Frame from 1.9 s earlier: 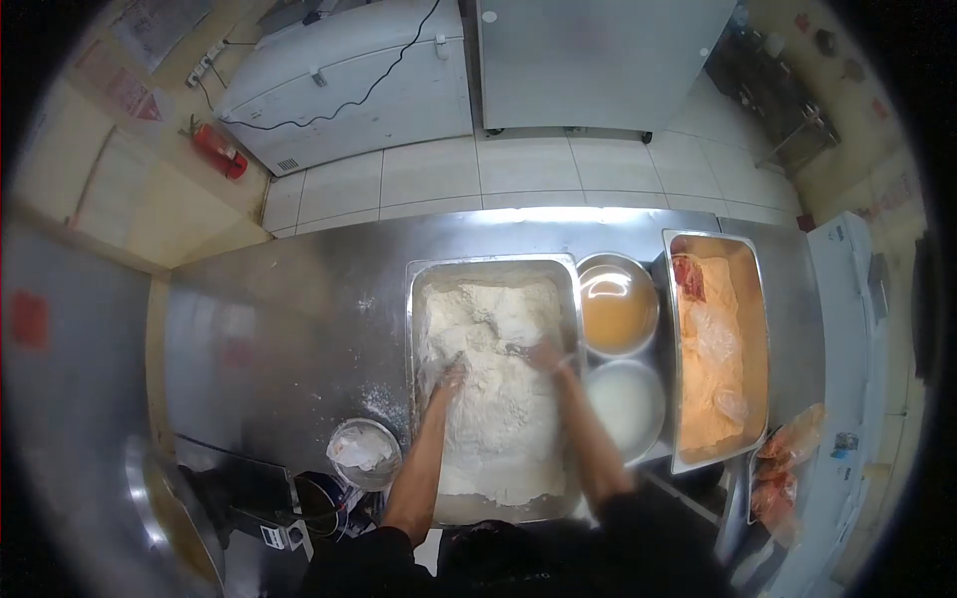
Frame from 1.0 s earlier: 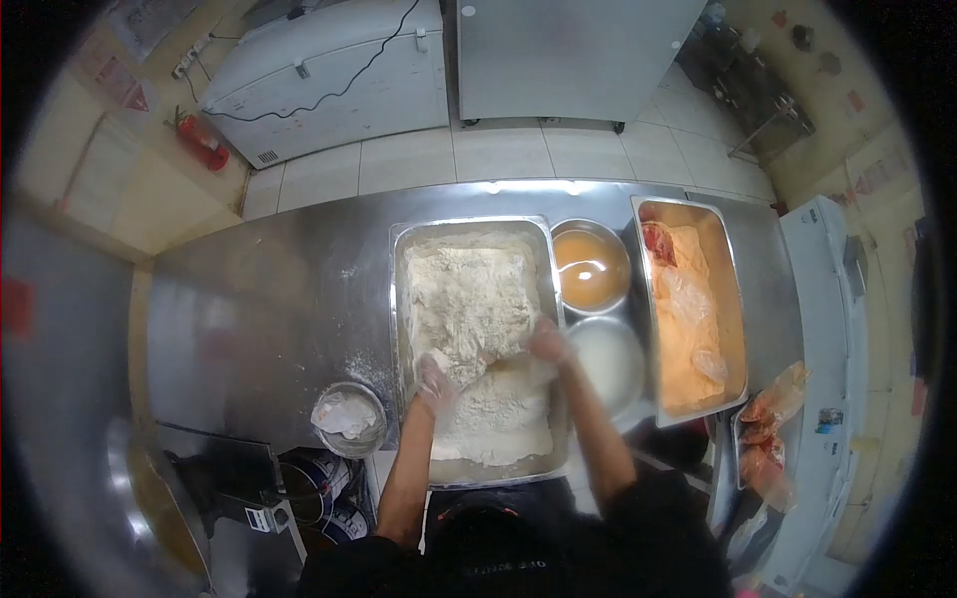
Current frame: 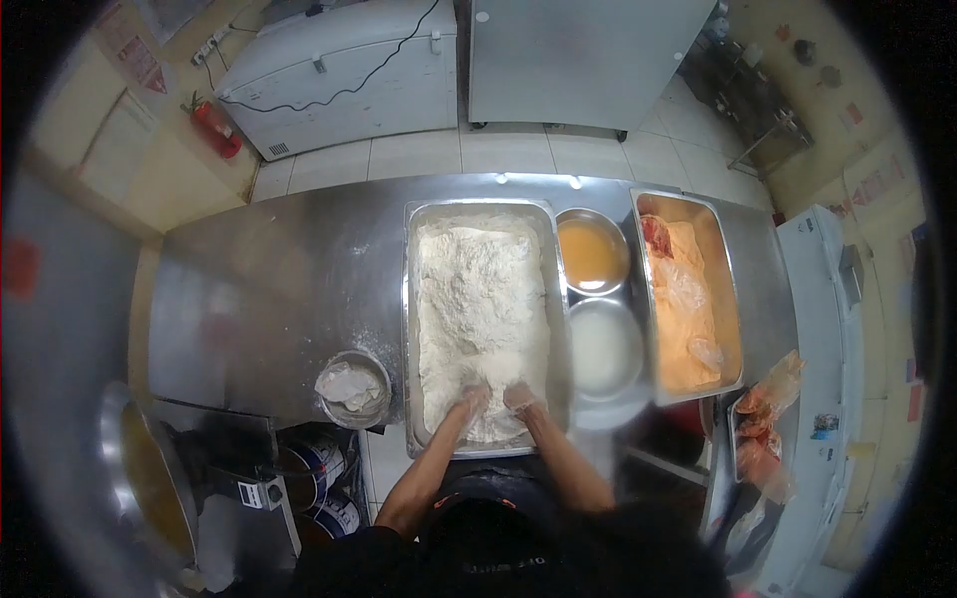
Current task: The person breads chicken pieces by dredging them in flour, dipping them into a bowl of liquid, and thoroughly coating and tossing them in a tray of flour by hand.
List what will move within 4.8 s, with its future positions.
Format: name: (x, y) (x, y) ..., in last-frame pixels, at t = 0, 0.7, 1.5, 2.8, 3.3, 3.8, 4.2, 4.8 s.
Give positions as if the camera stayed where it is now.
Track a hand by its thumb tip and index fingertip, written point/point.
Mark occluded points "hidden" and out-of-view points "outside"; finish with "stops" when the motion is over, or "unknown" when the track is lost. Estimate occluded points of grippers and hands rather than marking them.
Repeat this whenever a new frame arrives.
flour-coated chicken pieces: (478, 292) (474, 259) (479, 301) (468, 290) (468, 290) (475, 276) stops
left hand: (480, 382)/(475, 379) (466, 269)/(462, 272) (456, 315)/(449, 319) (475, 394)/(470, 398) (472, 398)/(466, 401) (444, 280)/(432, 274) (449, 258)/(445, 264) (450, 308)/(448, 312)
right hand: (507, 397)/(510, 393) (493, 266)/(504, 254) (504, 308)/(509, 302) (520, 399)/(523, 382) (523, 396)/(527, 394) (500, 291)/(519, 282) (500, 274)/(506, 256) (491, 291)/(514, 277)

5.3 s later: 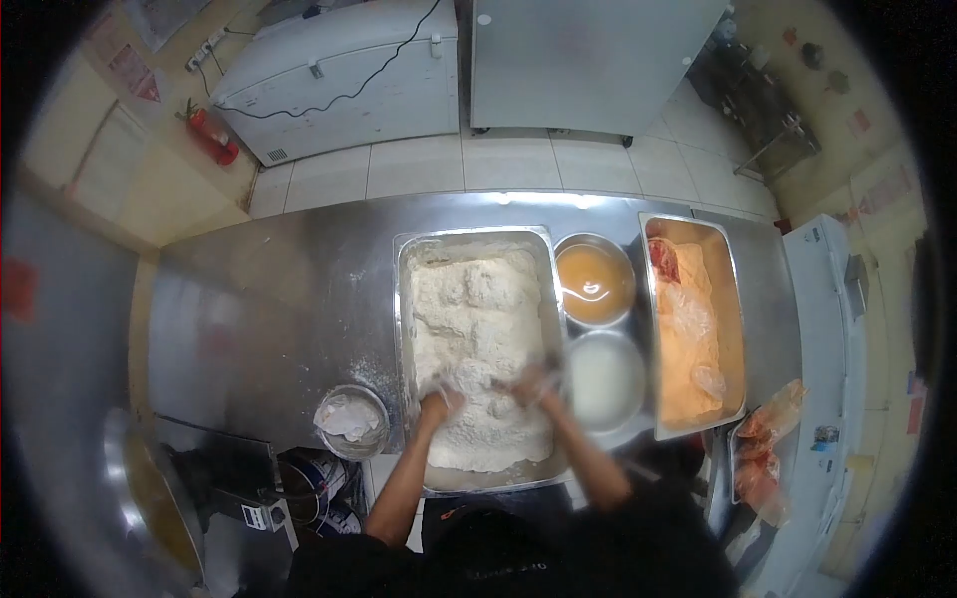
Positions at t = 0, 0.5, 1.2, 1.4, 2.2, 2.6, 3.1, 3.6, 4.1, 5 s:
flour-coated chicken pieces: (481, 374) (477, 342) (476, 352) (476, 352) (477, 317) (472, 304) (474, 341) (484, 373) (476, 331) (481, 334)
left hand: (454, 380)/(455, 381) (446, 380)/(452, 385) (453, 423)/(451, 425) (479, 420)/(477, 423) (453, 319)/(445, 314) (453, 321)/(442, 320) (444, 335)/(458, 342) (459, 379)/(475, 375) (478, 435)/(469, 430) (450, 364)/(441, 361)
right hand: (504, 387)/(511, 359) (520, 380)/(516, 366) (534, 404)/(534, 399) (513, 428)/(514, 423) (495, 310)/(510, 295) (479, 316)/(488, 306) (503, 323)/(492, 308) (505, 370)/(509, 363) (498, 426)/(509, 411) (506, 368)/(516, 360)

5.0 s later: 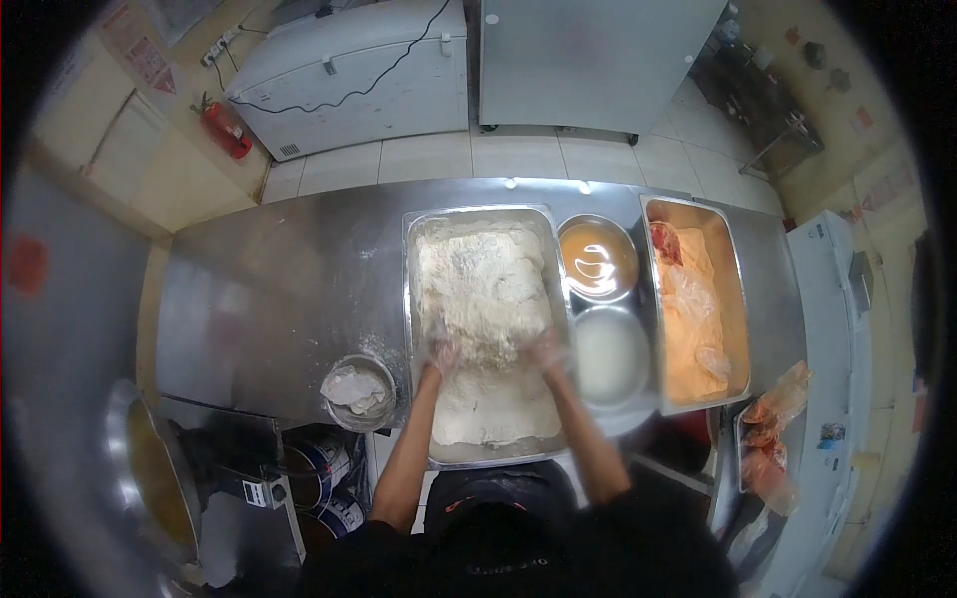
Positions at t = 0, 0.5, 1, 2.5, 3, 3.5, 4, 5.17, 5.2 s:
flour-coated chicken pieces: (487, 306) (486, 298) (483, 287) (479, 309) (479, 309) (479, 309) (479, 272) hidden hidden
left hand: (457, 334)/(448, 333) (462, 310)/(458, 310) (452, 309)/(445, 306) (480, 405)/(480, 405) (483, 413)/(473, 411) (464, 404)/(459, 404) (430, 294)/(428, 292) (462, 344)/(459, 352) (462, 345)/(459, 352)
right hand: (512, 345)/(522, 339) (511, 285)/(528, 272) (495, 296)/(508, 273) (495, 390)/(529, 375) (528, 402)/(532, 392) (521, 394)/(523, 394) (510, 290)/(517, 280) (501, 305)/(501, 293) (500, 306)/(499, 294)

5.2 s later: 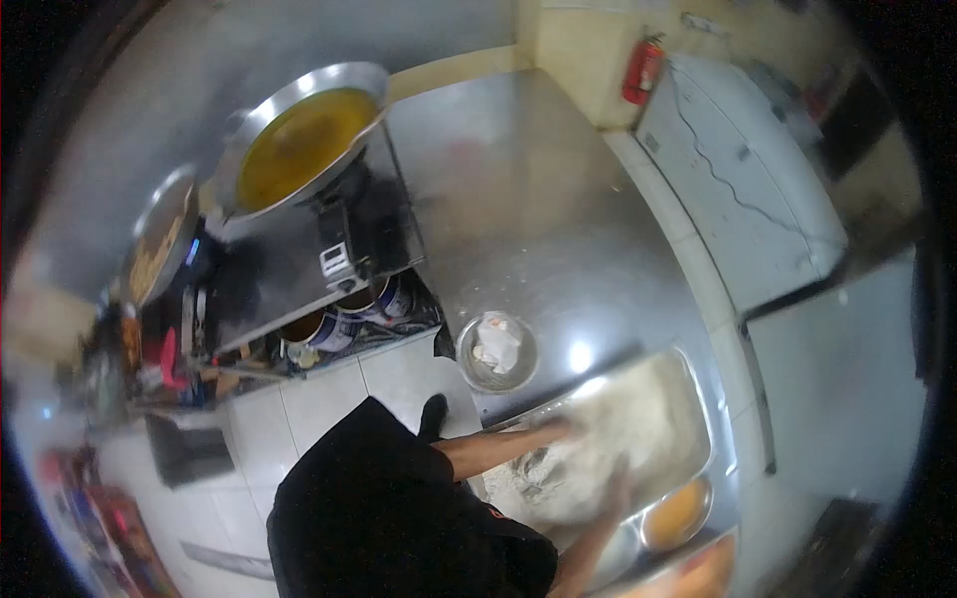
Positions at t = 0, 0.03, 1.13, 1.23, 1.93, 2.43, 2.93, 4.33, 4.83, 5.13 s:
flour-coated chicken pieces: hidden hidden hidden hidden (604, 453) (626, 428) (629, 420) (621, 455) (623, 445) (614, 444)
left hand: (580, 436)/(569, 432) (580, 436)/(569, 433) (523, 469)/(516, 469) (534, 470)/(528, 474) (561, 447)/(558, 441) (602, 407)/(595, 401) (616, 403)/(612, 396) (532, 446)/(531, 437) (564, 450)/(557, 452) (532, 469)/(526, 469)
right hand: (628, 460)/(636, 453) (628, 461)/(635, 453) (541, 497)/(551, 495) (553, 492)/(555, 488) (586, 491)/(587, 494) (646, 451)/(640, 454) (657, 432)/(652, 425) (565, 496)/(577, 502) (582, 510)/(590, 505) (532, 499)/(544, 499)

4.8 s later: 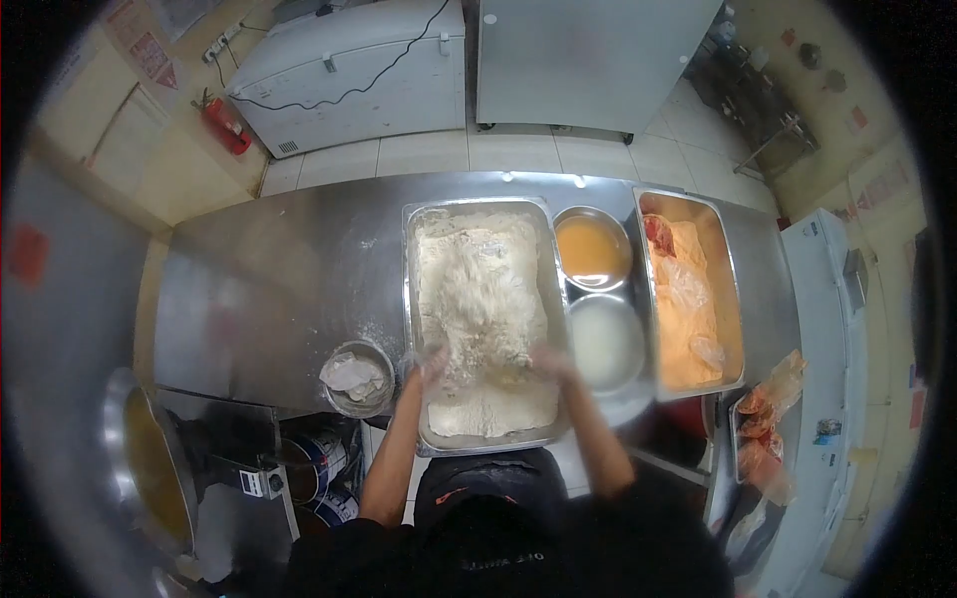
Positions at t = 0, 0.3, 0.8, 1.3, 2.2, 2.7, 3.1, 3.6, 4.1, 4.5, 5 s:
flour-coated chicken pieces: (484, 292) (484, 299) (484, 299) (481, 262) (484, 297) (484, 332) (481, 306) (488, 346) (479, 283) (479, 283) (469, 259)
left hand: (455, 353)/(462, 358) (474, 386)/(477, 390) (470, 388)/(469, 387) (455, 286)/(451, 293) (461, 327)/(462, 330) (469, 365)/(465, 367) (448, 339)/(453, 328) (460, 351)/(476, 358) (468, 372)/(472, 370) (481, 373)/(478, 371) (454, 266)/(451, 269)
right hand: (525, 351)/(529, 340) (511, 392)/(517, 380) (504, 388)/(508, 386) (484, 262)/(505, 256) (496, 288)/(499, 285) (499, 336)/(530, 329) (494, 315)/(500, 313) (526, 327)/(513, 327) (501, 375)/(509, 368) (502, 371)/(511, 366) (484, 256)/(495, 246)

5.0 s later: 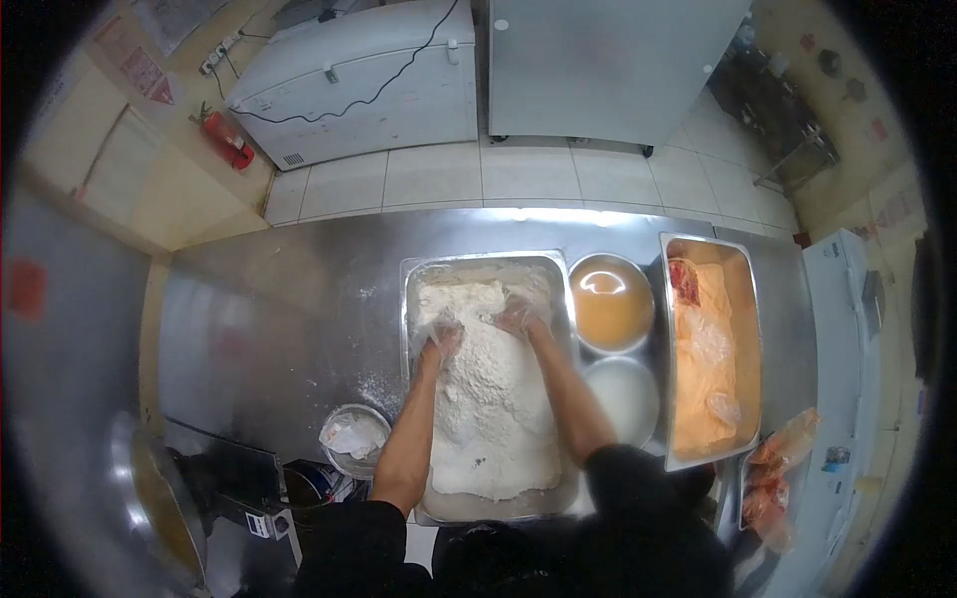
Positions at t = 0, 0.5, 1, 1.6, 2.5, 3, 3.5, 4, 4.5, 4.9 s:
flour-coated chicken pieces: (476, 317) (459, 319) (481, 367) (492, 400) (496, 348) (487, 327) (487, 327) (478, 338) (479, 344) (493, 403)
left hand: (458, 329)/(456, 328) (455, 307)/(448, 301) (461, 380)/(463, 383) (457, 401)/(467, 404) (456, 413)/(461, 408) (460, 434)/(467, 435) (455, 393)/(451, 393) (464, 344)/(464, 347) (464, 334)/(456, 330) (467, 378)/(463, 385)
right hand: (492, 317)/(505, 302) (471, 331)/(491, 311) (502, 346)/(513, 341) (513, 390)/(520, 382) (529, 406)/(523, 404) (523, 430)/(522, 428) (517, 380)/(535, 372) (496, 333)/(498, 327) (496, 348)/(504, 321) (506, 373)/(517, 360)

